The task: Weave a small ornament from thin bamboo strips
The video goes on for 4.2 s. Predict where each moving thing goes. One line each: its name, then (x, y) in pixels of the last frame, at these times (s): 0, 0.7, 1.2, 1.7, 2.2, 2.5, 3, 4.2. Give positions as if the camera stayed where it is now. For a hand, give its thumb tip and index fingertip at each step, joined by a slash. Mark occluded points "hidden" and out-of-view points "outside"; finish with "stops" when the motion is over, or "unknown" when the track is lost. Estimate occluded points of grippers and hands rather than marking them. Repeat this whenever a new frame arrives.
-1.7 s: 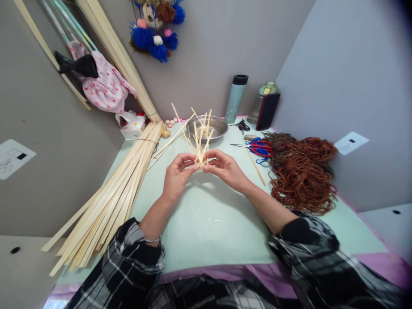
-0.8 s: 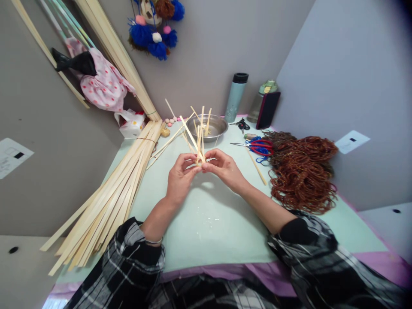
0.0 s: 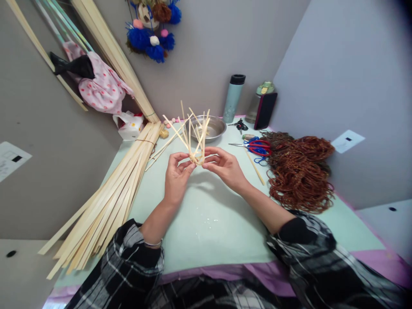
left hand: (198, 165)/(187, 157) (201, 168)/(192, 159) (202, 169)/(192, 161) (200, 169)/(195, 163) (201, 167)/(193, 159) (200, 166)/(193, 163) (199, 168)/(198, 168) (198, 167)/(193, 166)
right hand: (202, 166)/(203, 152) (202, 167)/(201, 156) (201, 168)/(202, 157) (203, 171)/(202, 160) (202, 166)/(205, 158) (200, 167)/(204, 159) (200, 168)/(204, 161) (196, 172)/(199, 162)

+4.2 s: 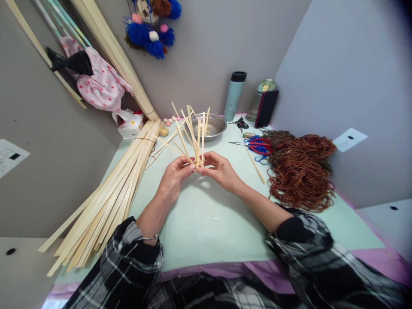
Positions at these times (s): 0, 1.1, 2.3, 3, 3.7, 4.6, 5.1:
left hand: (198, 165)/(193, 165) (192, 159)/(187, 160) (199, 167)/(195, 159) (200, 170)/(198, 165) (197, 166)/(194, 165) (199, 169)/(194, 170) (197, 169)/(192, 169)
right hand: (196, 171)/(199, 161) (195, 172)/(199, 164) (200, 167)/(203, 158) (200, 169)/(204, 164) (198, 167)/(205, 166) (199, 171)/(201, 169) (198, 170)/(201, 167)

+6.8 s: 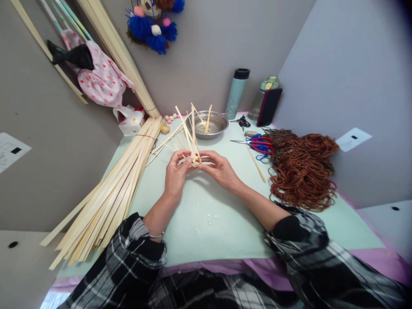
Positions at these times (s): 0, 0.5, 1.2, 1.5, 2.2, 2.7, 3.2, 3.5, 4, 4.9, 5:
left hand: (194, 159)/(190, 154) (202, 165)/(198, 150) (199, 165)/(197, 151) (200, 164)/(198, 152) (199, 162)/(193, 153) (197, 159)/(196, 154) (196, 158)/(194, 151) (195, 159)/(187, 153) (199, 164)/(193, 156) stops
right hand: (197, 166)/(196, 156) (199, 164)/(199, 154) (204, 156)/(200, 156) (204, 156)/(202, 159) (202, 159)/(204, 142) (200, 163)/(201, 150) (200, 165)/(195, 153) (201, 162)/(201, 151) (199, 164)/(202, 156) (198, 164)/(199, 156) (198, 164)/(199, 157)

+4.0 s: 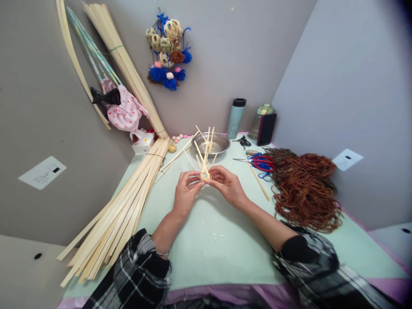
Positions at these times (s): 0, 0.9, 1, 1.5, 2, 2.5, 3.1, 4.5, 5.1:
left hand: (205, 181)/(199, 175) (203, 183)/(201, 175) (203, 183)/(201, 177) (203, 178)/(196, 166) (205, 182)/(200, 175) (203, 179)/(195, 173) (207, 182)/(202, 183) (206, 182)/(199, 172) (206, 181)/(197, 174)
right hand: (205, 182)/(208, 174) (204, 182)/(205, 175) (204, 182)/(205, 176) (206, 181)/(207, 167) (206, 182)/(203, 173) (207, 179)/(208, 163) (207, 182)/(204, 173) (205, 181)/(207, 175) (223, 170)/(218, 160)

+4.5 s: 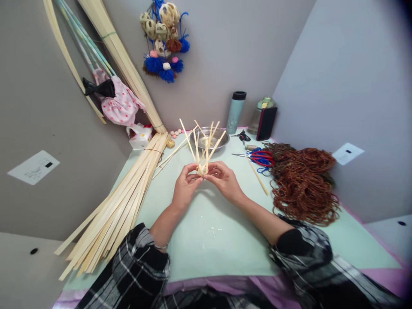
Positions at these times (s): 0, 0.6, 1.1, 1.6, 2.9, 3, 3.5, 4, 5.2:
woven bamboo ornament: (203, 169) (200, 171) (204, 174) (185, 170) (180, 169) (181, 169) (185, 171) (186, 172) (195, 175)
red-handled scissors: (254, 156) (254, 156) (254, 156) (254, 156) (244, 159) (234, 166) (226, 173) (226, 173) (234, 181)
left hand: (205, 177)/(198, 166) (205, 176)/(195, 168) (209, 181)/(206, 173) (195, 171)/(188, 170) (189, 169)/(186, 170) (189, 168)/(186, 170) (193, 171)/(190, 173) (194, 172)/(191, 174) (201, 172)/(199, 174)
right hand: (203, 176)/(205, 170) (222, 164)/(216, 155) (225, 164)/(217, 161) (224, 161)/(217, 155) (235, 155)/(234, 144) (227, 168)/(223, 155) (221, 174)/(213, 172) (220, 175)/(213, 173) (223, 162)/(214, 155)

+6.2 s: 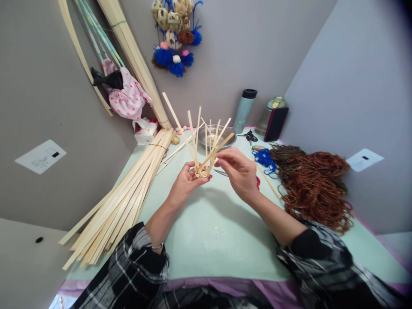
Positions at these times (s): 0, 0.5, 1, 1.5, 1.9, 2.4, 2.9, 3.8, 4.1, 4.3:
left hand: (210, 178)/(202, 166) (211, 178)/(202, 168) (210, 180)/(200, 170) (211, 182)/(204, 172) (210, 180)/(204, 170) (211, 180)/(207, 171) (212, 180)/(209, 170) (207, 173)/(210, 168) (206, 174)/(209, 169) (206, 175)/(209, 173)
right hand: (218, 159)/(214, 158) (216, 162)/(215, 162) (214, 167)/(211, 166) (214, 168)/(209, 170) (215, 166)/(211, 169) (214, 166)/(210, 169) (215, 168)/(212, 170) (213, 167)/(210, 168) (213, 165)/(212, 165) (214, 167)/(212, 169)

